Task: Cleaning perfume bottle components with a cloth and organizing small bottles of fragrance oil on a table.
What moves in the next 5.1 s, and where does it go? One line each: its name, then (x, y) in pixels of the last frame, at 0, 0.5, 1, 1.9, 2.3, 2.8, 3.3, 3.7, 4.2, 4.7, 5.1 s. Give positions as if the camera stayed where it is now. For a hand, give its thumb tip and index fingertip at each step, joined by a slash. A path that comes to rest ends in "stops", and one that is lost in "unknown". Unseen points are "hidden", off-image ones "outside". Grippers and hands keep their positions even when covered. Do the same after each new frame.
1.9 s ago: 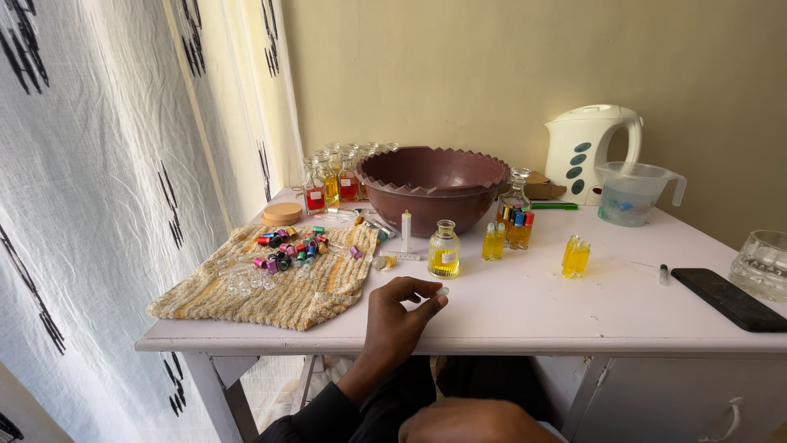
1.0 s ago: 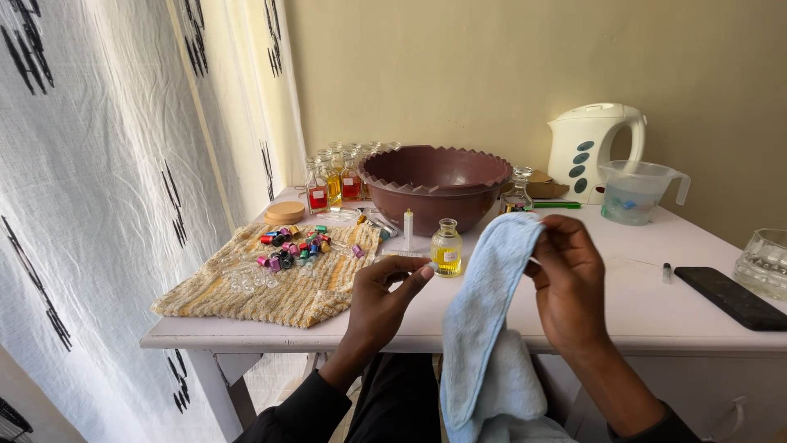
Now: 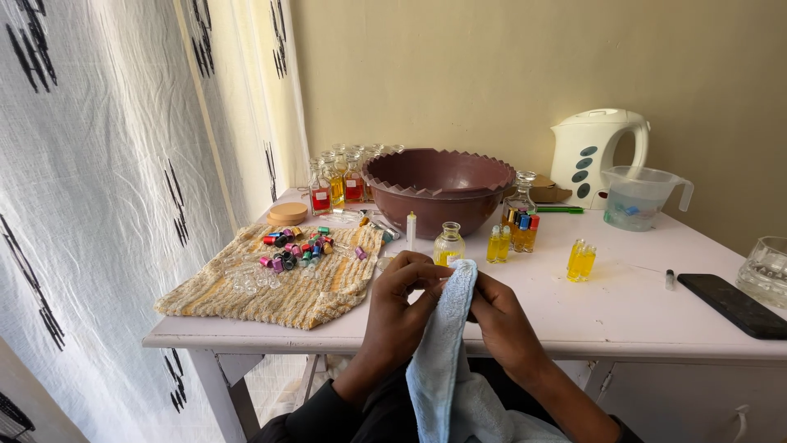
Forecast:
light blue cloth: (449, 363) (471, 366) (471, 363) (482, 348) (482, 349) (487, 360) (487, 363) (494, 367) (486, 366) (493, 371) (491, 372)
left hand: (445, 284)/(451, 273) (450, 283)/(454, 269) (450, 278)/(459, 271) (451, 274)/(460, 263) (455, 276)/(462, 266) (462, 288)/(463, 269) (454, 283)/(454, 272) (454, 284)/(464, 266) (458, 281)/(461, 267) stops
right hand: (453, 287)/(438, 279) (452, 280)/(442, 280) (465, 283)/(453, 287) (482, 275)/(472, 267) (468, 277)/(455, 261) (464, 280)/(453, 275) (464, 281)/(455, 268) (468, 284)/(461, 268) (469, 283)/(460, 267) (462, 285)/(460, 273) (466, 286)/(463, 278)

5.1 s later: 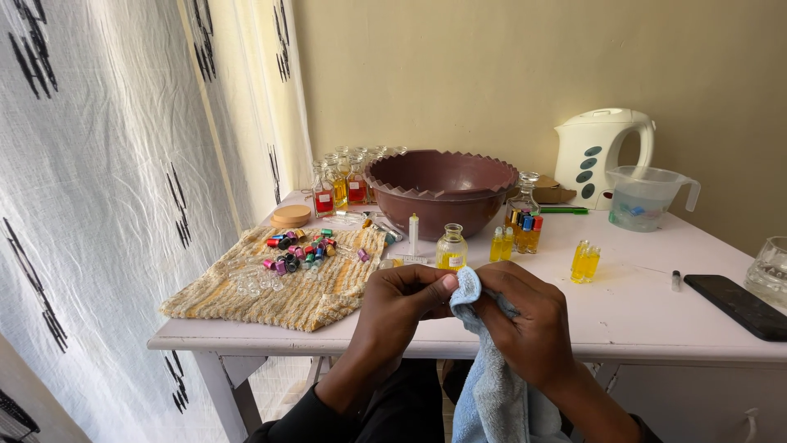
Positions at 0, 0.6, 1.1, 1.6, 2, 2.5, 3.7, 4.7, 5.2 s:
left hand: (456, 279)/(459, 283) (460, 276)/(450, 299) (454, 268)/(455, 290) (458, 278)/(468, 297) (457, 275)/(457, 304) (464, 285)/(475, 308) (462, 279)/(461, 318) (460, 277)/(451, 297) (453, 266)/(447, 310)

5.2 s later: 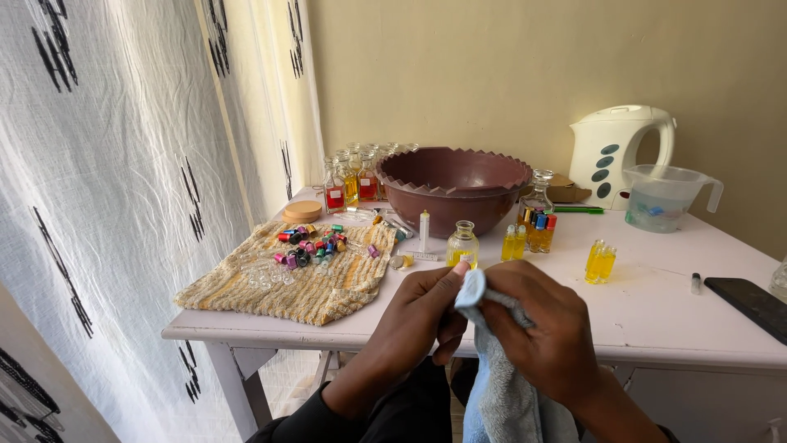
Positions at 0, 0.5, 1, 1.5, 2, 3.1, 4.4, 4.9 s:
light blue cloth: (502, 379) (497, 377) (500, 380) (500, 375) (505, 375) (491, 353) (496, 372) (497, 375)
left hand: (467, 263)/(460, 308) (466, 270)/(463, 304) (463, 267)/(455, 303) (464, 265)/(460, 304) (464, 276)/(455, 304) (467, 279)/(460, 306) (474, 288)/(459, 310) (472, 285)/(453, 309)
right hand: (480, 294)/(476, 281) (486, 286)/(479, 272) (485, 287)/(473, 274) (488, 283)/(476, 268) (480, 292)/(471, 272) (488, 291)/(478, 277) (476, 305)/(494, 315) (482, 304)/(482, 302)

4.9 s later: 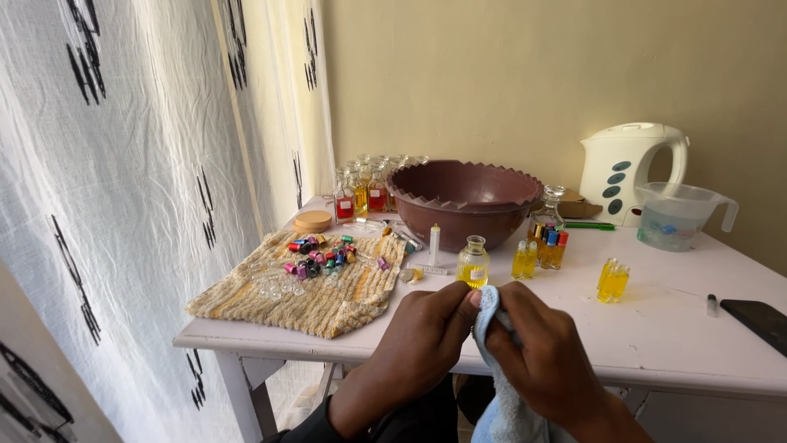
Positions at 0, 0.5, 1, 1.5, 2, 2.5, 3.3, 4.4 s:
left hand: (481, 300)/(462, 323) (488, 303)/(469, 332) (476, 294)/(464, 309) (482, 297)/(458, 335) (486, 297)/(477, 319) (489, 297)/(480, 311) (483, 294)/(489, 299) (470, 284)/(472, 289)
right hand: (490, 320)/(490, 317) (499, 313)/(512, 337) (486, 303)/(480, 304) (483, 322)/(498, 319) (497, 313)/(506, 323) (498, 313)/(515, 341) (508, 294)/(521, 311) (497, 311)/(487, 293)

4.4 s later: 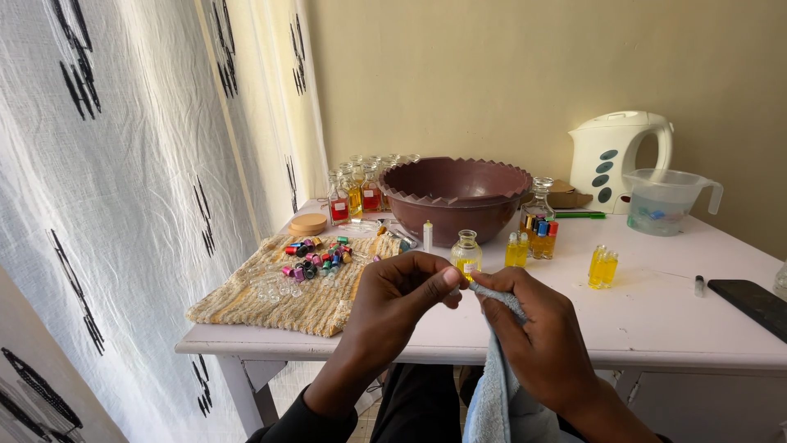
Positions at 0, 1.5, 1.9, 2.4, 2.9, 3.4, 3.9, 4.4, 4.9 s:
light blue cloth: (497, 381) (504, 390) (506, 386) (505, 387) (506, 382) (503, 388) (510, 391) stops
left hand: (456, 274)/(460, 279) (449, 271)/(446, 254) (456, 273)/(450, 265) (462, 276)/(453, 268) (471, 283)/(457, 272) (471, 287)/(461, 278) (485, 295)/(482, 283) (472, 289)/(473, 281) (475, 297)/(468, 276)
right hand: (485, 299)/(476, 282) (469, 296)/(474, 295) (476, 297)/(480, 297) (482, 296)/(486, 287) (485, 299)/(504, 274) (485, 297)/(496, 283) (491, 285)/(491, 277) (480, 303)/(475, 278) (487, 292)/(484, 278)

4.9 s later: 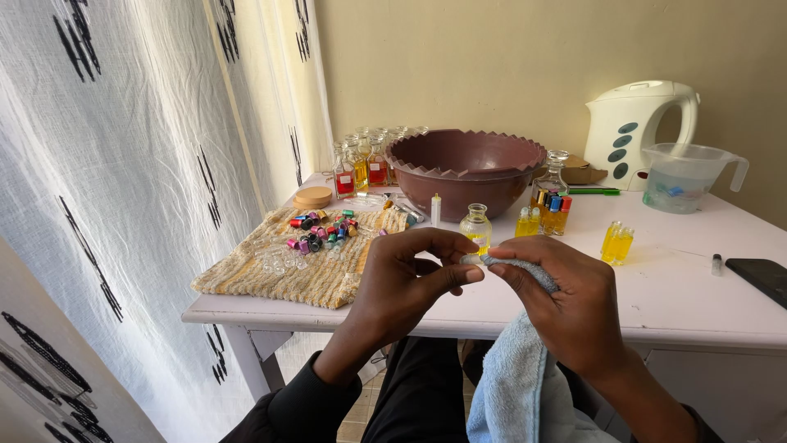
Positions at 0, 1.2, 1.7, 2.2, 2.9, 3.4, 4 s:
light blue cloth: (519, 372) (523, 370) (544, 369) (540, 373) (519, 365) (524, 367) (525, 371)
small clear plastic bottle insert: (471, 260) (490, 268) hidden hidden (468, 254) (479, 258) (496, 283)
left hand: (482, 273)/(475, 251) (484, 268)/(494, 264) (476, 273)/(502, 271) (491, 273)/(495, 267) (483, 258)/(480, 244) (487, 269)/(486, 238) (485, 286)/(497, 282)
right hand: (495, 268)/(492, 254) (505, 276)/(511, 274) (513, 277)/(539, 245) (506, 261)/(505, 207) (492, 269)/(487, 247) (505, 268)/(504, 257) (509, 289)/(502, 277)

